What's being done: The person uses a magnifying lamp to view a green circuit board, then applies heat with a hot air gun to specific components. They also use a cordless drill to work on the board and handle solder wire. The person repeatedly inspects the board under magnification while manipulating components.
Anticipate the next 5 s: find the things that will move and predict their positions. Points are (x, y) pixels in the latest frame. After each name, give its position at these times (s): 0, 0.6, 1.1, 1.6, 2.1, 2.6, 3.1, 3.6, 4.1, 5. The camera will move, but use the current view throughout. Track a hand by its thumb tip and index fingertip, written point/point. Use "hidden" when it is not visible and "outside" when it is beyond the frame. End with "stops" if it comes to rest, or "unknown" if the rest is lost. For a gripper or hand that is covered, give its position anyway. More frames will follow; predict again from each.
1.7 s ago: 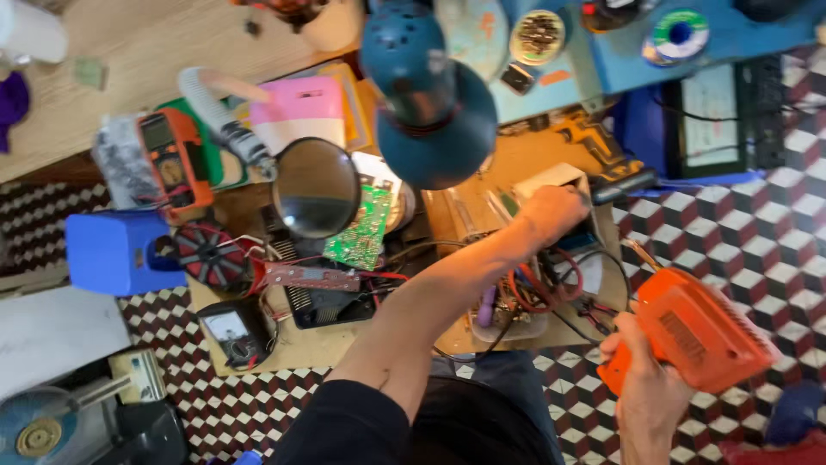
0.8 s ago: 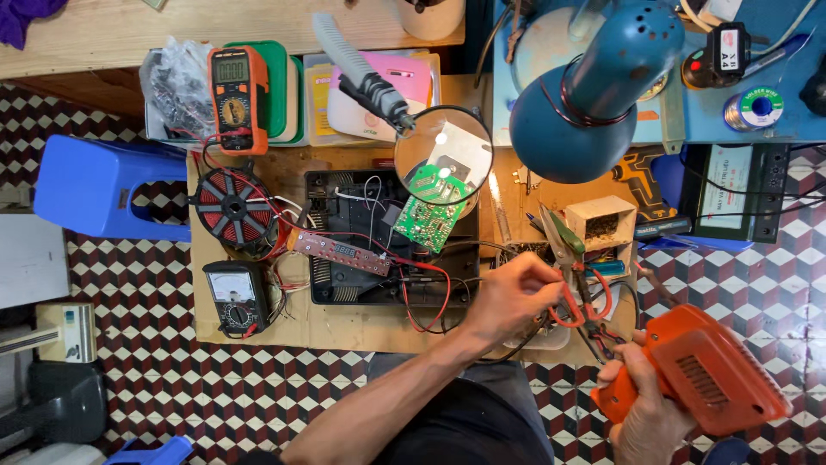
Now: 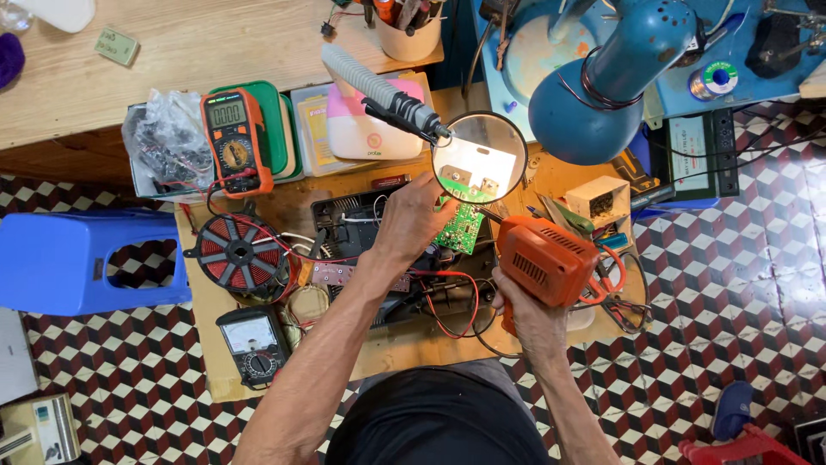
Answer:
left hand: (454, 200)/(448, 187) (441, 201)/(438, 197) (452, 205)/(447, 199) (459, 205)/(448, 206) stops

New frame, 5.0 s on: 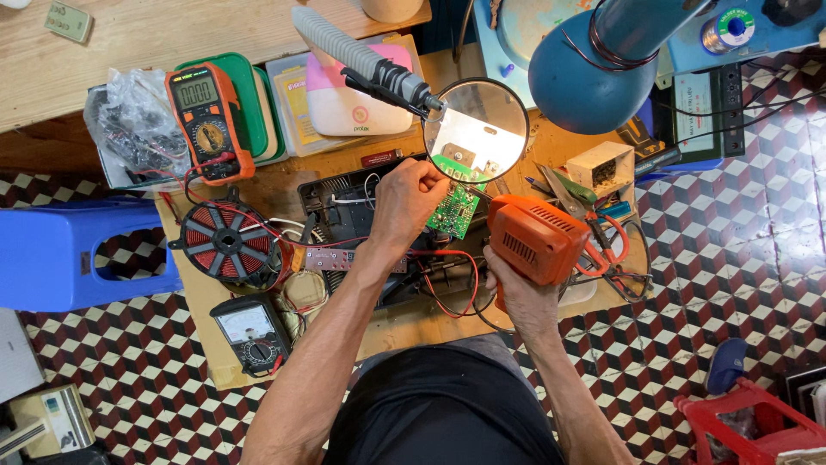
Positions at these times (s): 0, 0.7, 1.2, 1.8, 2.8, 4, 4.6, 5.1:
left hand: (446, 182)/(439, 181) (453, 237)/(406, 167) (459, 240)/(417, 173) (459, 240)/(420, 173) (458, 191)/(438, 151) (452, 218)/(417, 161) (467, 248)/(422, 169) (466, 246)/(421, 166)

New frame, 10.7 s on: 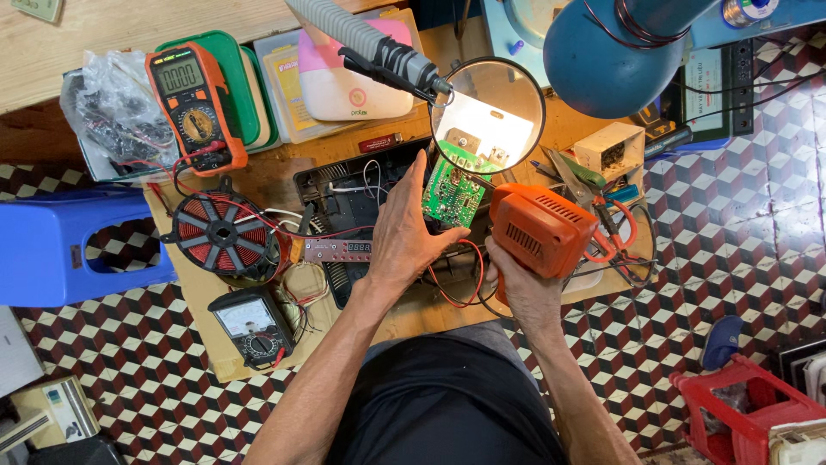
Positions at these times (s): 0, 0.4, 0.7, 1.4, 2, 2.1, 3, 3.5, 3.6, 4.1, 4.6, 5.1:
orange soldering gun: (541, 230) (541, 230) (543, 233) (539, 233) (544, 230) (545, 230) (543, 233) (553, 234) (556, 234) (651, 323) (716, 340) (825, 276)
green circuit board: (454, 190) (455, 190) (455, 190) (454, 190) (455, 190) (455, 190) (454, 190) (454, 189) (455, 189) (448, 153) stops
left hand: (467, 236)/(416, 152) (466, 236)/(416, 152) (466, 236)/(416, 152) (465, 236)/(415, 152) (466, 236)/(416, 152) (466, 236)/(416, 152) (466, 236)/(416, 152) (466, 235)/(416, 152) (466, 235)/(416, 151) (451, 263)/(447, 262) (530, 266)/(534, 245) (521, 271)/(509, 274)
right hand: (490, 249)/(492, 240) (490, 251)/(492, 241) (493, 250)/(495, 241) (489, 251)/(493, 240) (494, 245)/(499, 234) (494, 245)/(498, 235) (494, 252)/(500, 239) (498, 248)/(503, 239) (501, 247)/(504, 243) (585, 311)/(588, 290) (651, 319)/(654, 304) (750, 277)/(747, 258)

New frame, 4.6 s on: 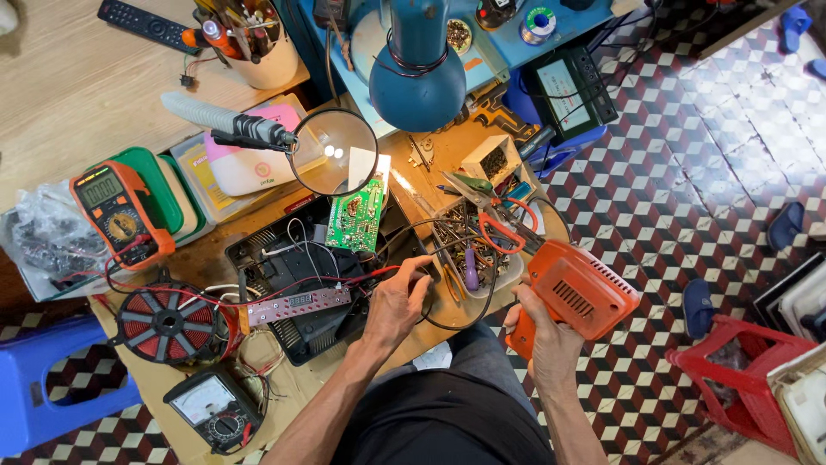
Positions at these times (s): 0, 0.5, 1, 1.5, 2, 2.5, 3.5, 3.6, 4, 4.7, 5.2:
orange soldering gun: (578, 291) (637, 213) (646, 195) (659, 237) (664, 239) (672, 213) (456, 289) (443, 279) (444, 256) (437, 248) (449, 258)
blue solder wire spool: (537, 25) (537, 25) (537, 25) (515, 21) (533, 49) (550, 198) (308, 313) (329, 324) (330, 344) (334, 360) hidden
left hand: (427, 278)/(428, 260) (434, 287)/(427, 293) (495, 211)/(491, 190) (523, 42)/(506, 8) (556, 51)/(536, 31) (538, 189)/(543, 171) (330, 298)/(332, 300) (348, 305)/(345, 307) (348, 316)/(353, 313) (347, 302)/(359, 304) (294, 263)/(296, 258)
right hand: (525, 290)/(527, 278) (585, 232)/(583, 219) (601, 209)/(598, 205) (613, 221)/(616, 217) (620, 229)/(617, 226) (618, 223)/(613, 209) (401, 308)/(411, 284) (385, 305)/(396, 283) (390, 284)/(402, 264) (386, 273)/(399, 257) (402, 284)/(411, 268)

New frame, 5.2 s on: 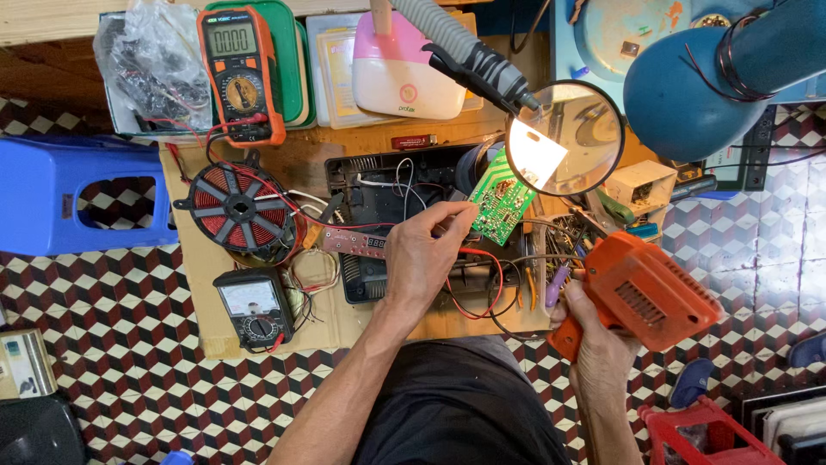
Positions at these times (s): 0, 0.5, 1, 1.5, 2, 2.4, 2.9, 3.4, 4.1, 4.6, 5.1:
orange soldering gun: (648, 292) (595, 273) (579, 268) stops
left hand: (471, 216)/(468, 207) (477, 199)/(463, 204) stops
right hand: (572, 289)/(582, 273) (530, 281)/(528, 273) (521, 276)/(528, 262) stops

